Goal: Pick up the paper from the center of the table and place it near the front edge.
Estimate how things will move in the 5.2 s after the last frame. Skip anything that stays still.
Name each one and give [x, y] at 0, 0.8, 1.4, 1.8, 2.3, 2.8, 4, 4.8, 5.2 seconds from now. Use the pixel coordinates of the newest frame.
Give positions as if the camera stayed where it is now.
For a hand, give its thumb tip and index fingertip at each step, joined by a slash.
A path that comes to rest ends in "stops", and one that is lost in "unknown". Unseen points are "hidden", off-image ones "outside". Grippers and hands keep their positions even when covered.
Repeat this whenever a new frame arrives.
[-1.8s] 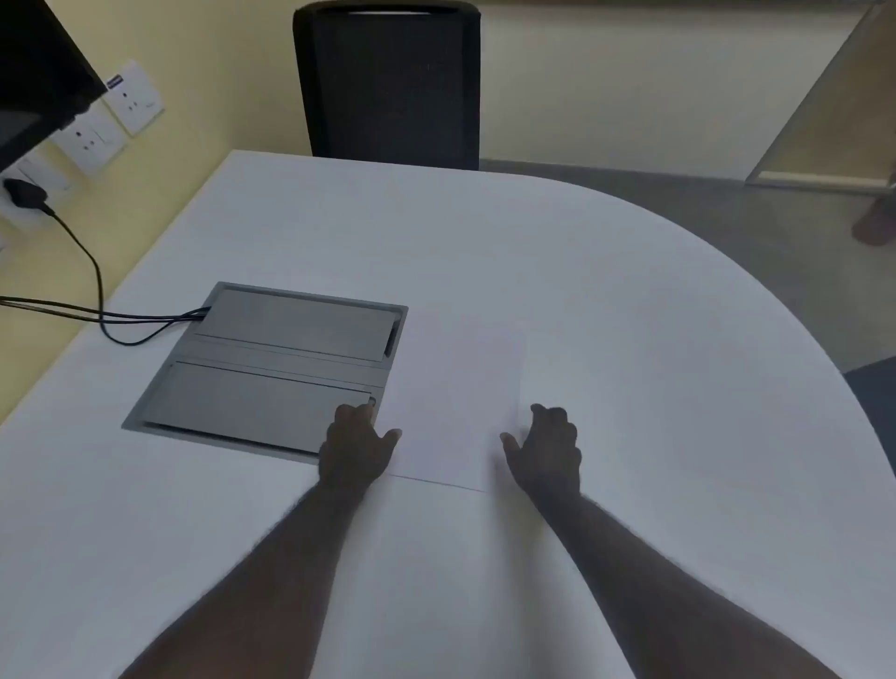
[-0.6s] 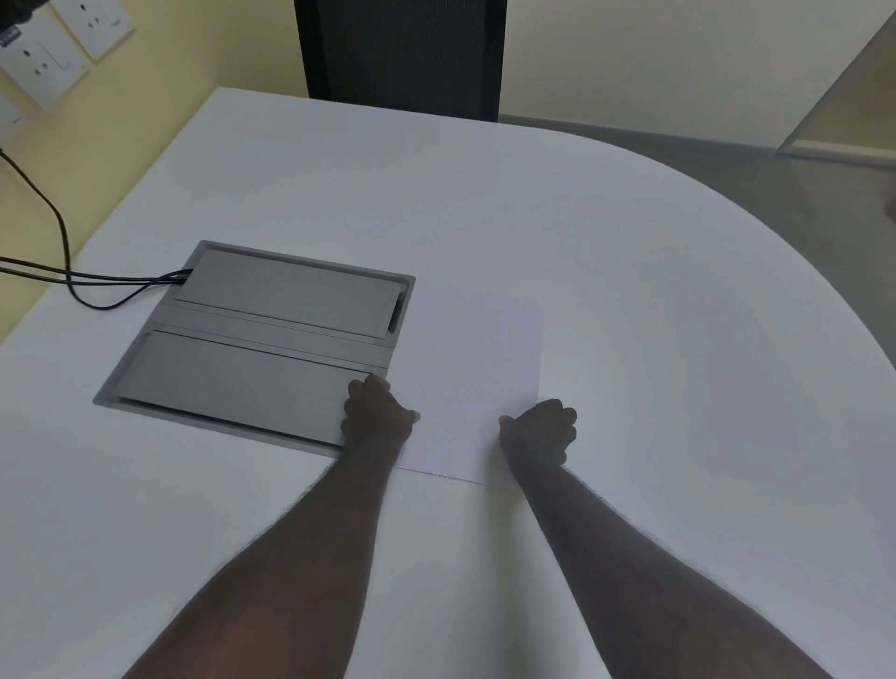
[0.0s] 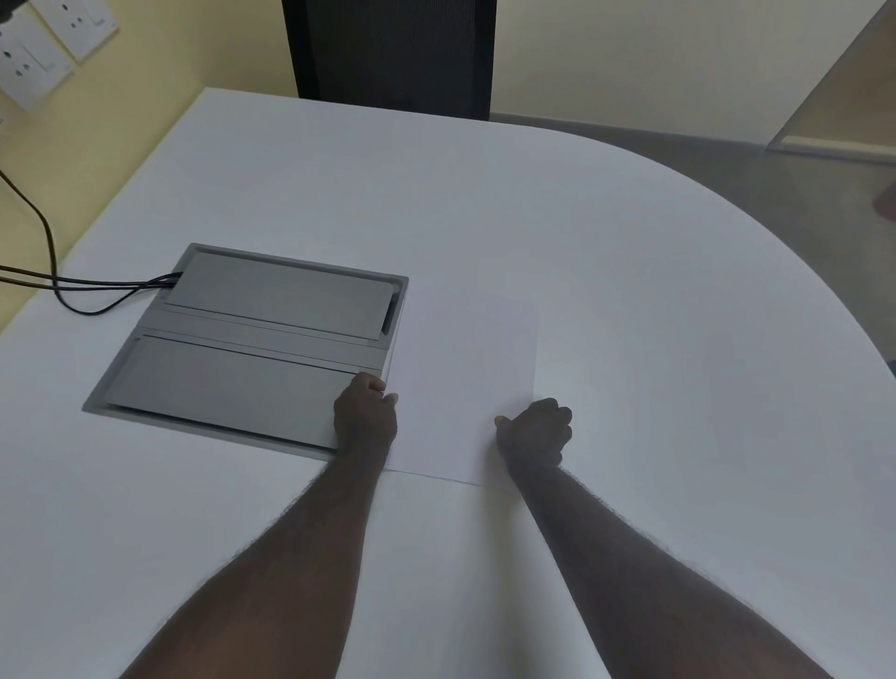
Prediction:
white paper sheet: [459, 382] [460, 378] [462, 369] [466, 360] [466, 367] [479, 399] hidden hidden hidden
left hand: [390, 399]/[381, 391] [383, 396]/[385, 392] [379, 392]/[382, 387] [375, 387]/[384, 381] [349, 401]/[362, 396] [292, 446]/[310, 438] unknown
right hand: [502, 417]/[535, 415] [502, 418]/[535, 415] [533, 406]/[527, 411] [545, 397]/[543, 400] [571, 410]/[594, 443] [662, 464]/[718, 558] unknown

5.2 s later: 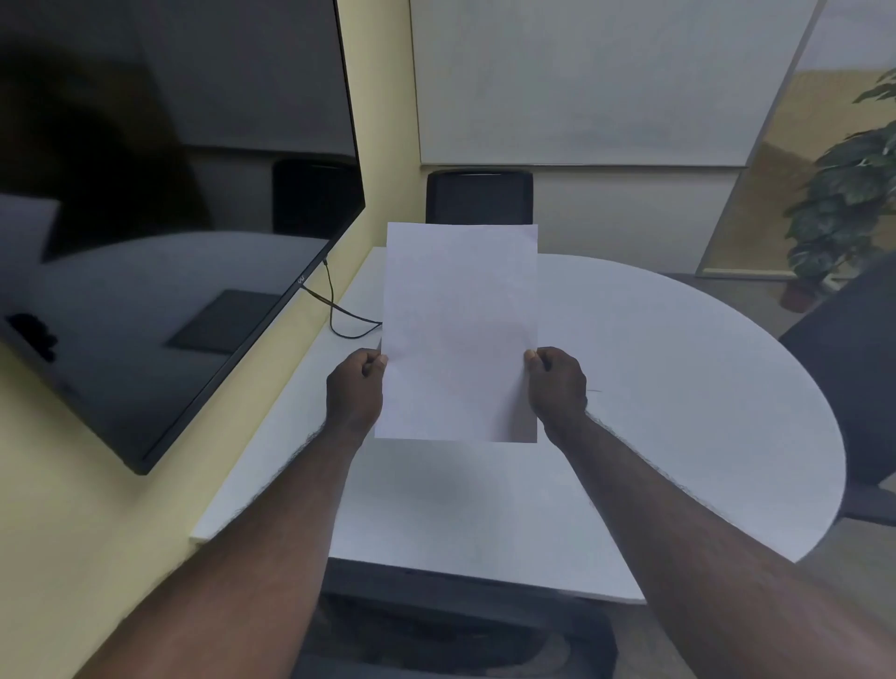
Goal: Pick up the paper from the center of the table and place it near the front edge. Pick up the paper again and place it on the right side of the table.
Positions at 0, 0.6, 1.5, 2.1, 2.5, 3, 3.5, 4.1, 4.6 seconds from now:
white paper sheet: [459, 332] [440, 344] [431, 390] [429, 439] [424, 450] [421, 451] [427, 444] stops
left hand: [377, 358]/[384, 366] [371, 366]/[375, 375] [376, 404]/[379, 409] [380, 442]/[381, 450] [375, 456]/[376, 464] [373, 462]/[371, 465] [377, 451]/[374, 453] [413, 373]/[413, 377] [530, 354]/[529, 358]
right hand: [535, 354]/[529, 369] [507, 372]/[501, 385] [490, 413]/[485, 427] [481, 457]/[476, 470] [472, 469]/[471, 477] [471, 472]/[473, 475] [483, 455]/[488, 470] [554, 386]/[551, 397] [716, 390]/[707, 398]

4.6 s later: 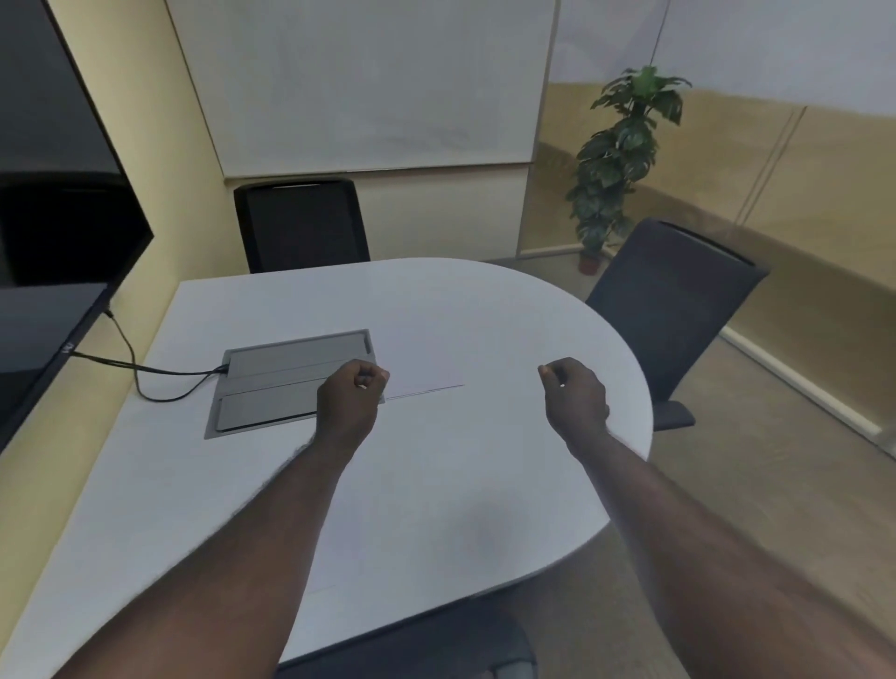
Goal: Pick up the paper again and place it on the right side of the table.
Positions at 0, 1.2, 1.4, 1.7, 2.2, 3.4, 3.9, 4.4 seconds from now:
left hand: [383, 375]/[382, 380] [442, 328]/[444, 331] [427, 324]/[430, 326] [407, 335]/[411, 337] [398, 340]/[399, 343] [395, 369]/[379, 369] [399, 375]/[377, 373] [399, 377]/[377, 373]
right hand: [550, 366]/[545, 375] [564, 306]/[562, 315] [542, 300]/[540, 307] [516, 303]/[513, 306] [485, 308]/[484, 312] [440, 353]/[455, 354] [436, 361]/[454, 357] [436, 361]/[452, 357]

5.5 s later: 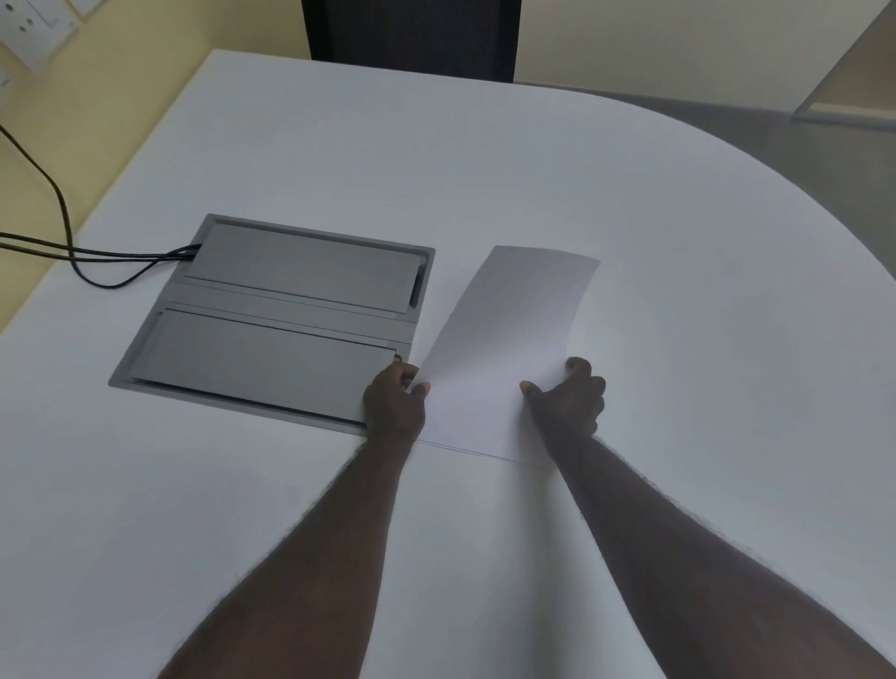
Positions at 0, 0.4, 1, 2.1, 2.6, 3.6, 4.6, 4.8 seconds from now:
white paper sheet: [501, 353] [494, 333] [517, 288] outside hidden hidden outside outside
left hand: [425, 386]/[419, 379] [415, 378]/[412, 382] [420, 357]/[417, 358] outside unknown
right hand: [525, 384]/[567, 366] [544, 376]/[565, 365] [605, 339]/[600, 357] outside unknown

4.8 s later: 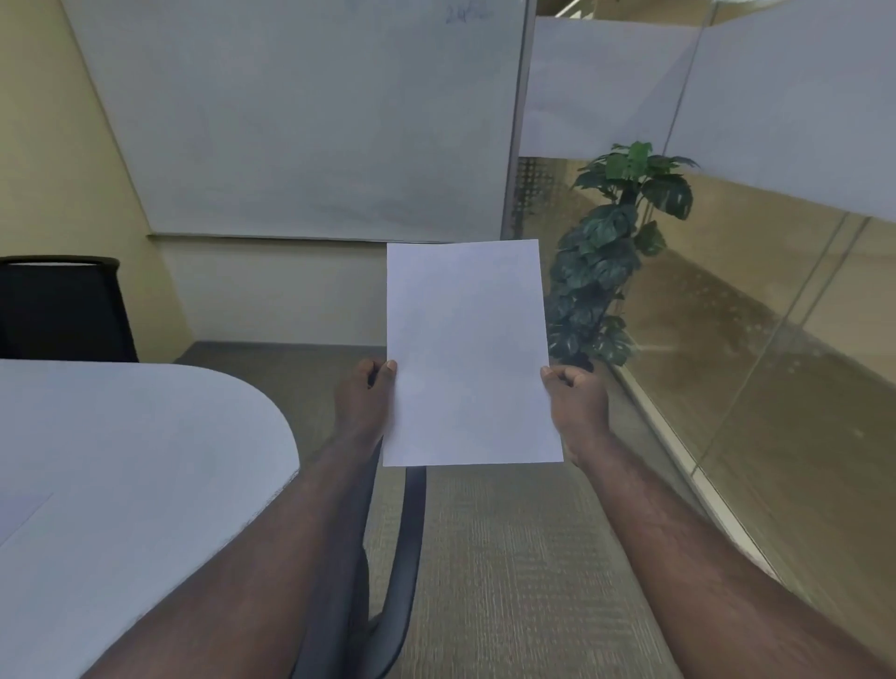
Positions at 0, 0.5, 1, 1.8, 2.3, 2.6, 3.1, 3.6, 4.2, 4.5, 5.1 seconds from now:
white paper sheet: [469, 353] [422, 330] [344, 311] [232, 352] [153, 433] [124, 477] [120, 530] [144, 565] [161, 579] [163, 578] [154, 583]
left hand: [388, 364]/[394, 383] [353, 348]/[361, 361] [277, 335]/[285, 348] [173, 395]/[185, 401] [96, 497]/[116, 500] [65, 553]/[90, 550] [61, 609]/[82, 611] [93, 641]/[112, 643] [108, 655]/[121, 665] [111, 650]/[122, 663] [107, 645]/[123, 659]
right hand: [545, 368]/[539, 374] [487, 340]/[483, 345] [402, 311]/[399, 317] [285, 339]/[284, 348] [214, 397]/[212, 406] [188, 434]/[189, 445] [180, 477]/[184, 486] [195, 510]/[203, 516] [201, 524]/[211, 526] [203, 522]/[216, 520] [194, 516]/[220, 518]

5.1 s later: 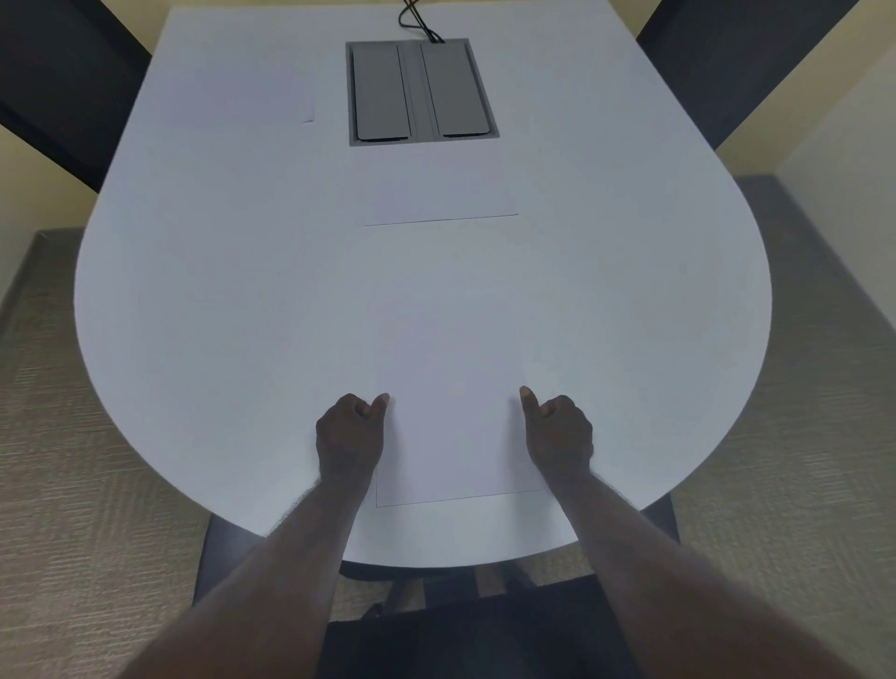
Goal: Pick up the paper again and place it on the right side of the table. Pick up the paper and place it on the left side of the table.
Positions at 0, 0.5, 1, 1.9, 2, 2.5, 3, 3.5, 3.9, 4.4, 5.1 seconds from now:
left hand: [378, 396]/[368, 423] [418, 359]/[404, 387] [613, 259]/[583, 295] outside outside outside outside/[874, 25] [821, 28]/[784, 19] [729, 22]/[696, 15] [605, 26]/[575, 24] [507, 113]/[486, 118]
right hand: [529, 388]/[539, 419] [630, 350]/[631, 376] outside outside outside outside outside outside outside outside [519, 65]/[512, 59]

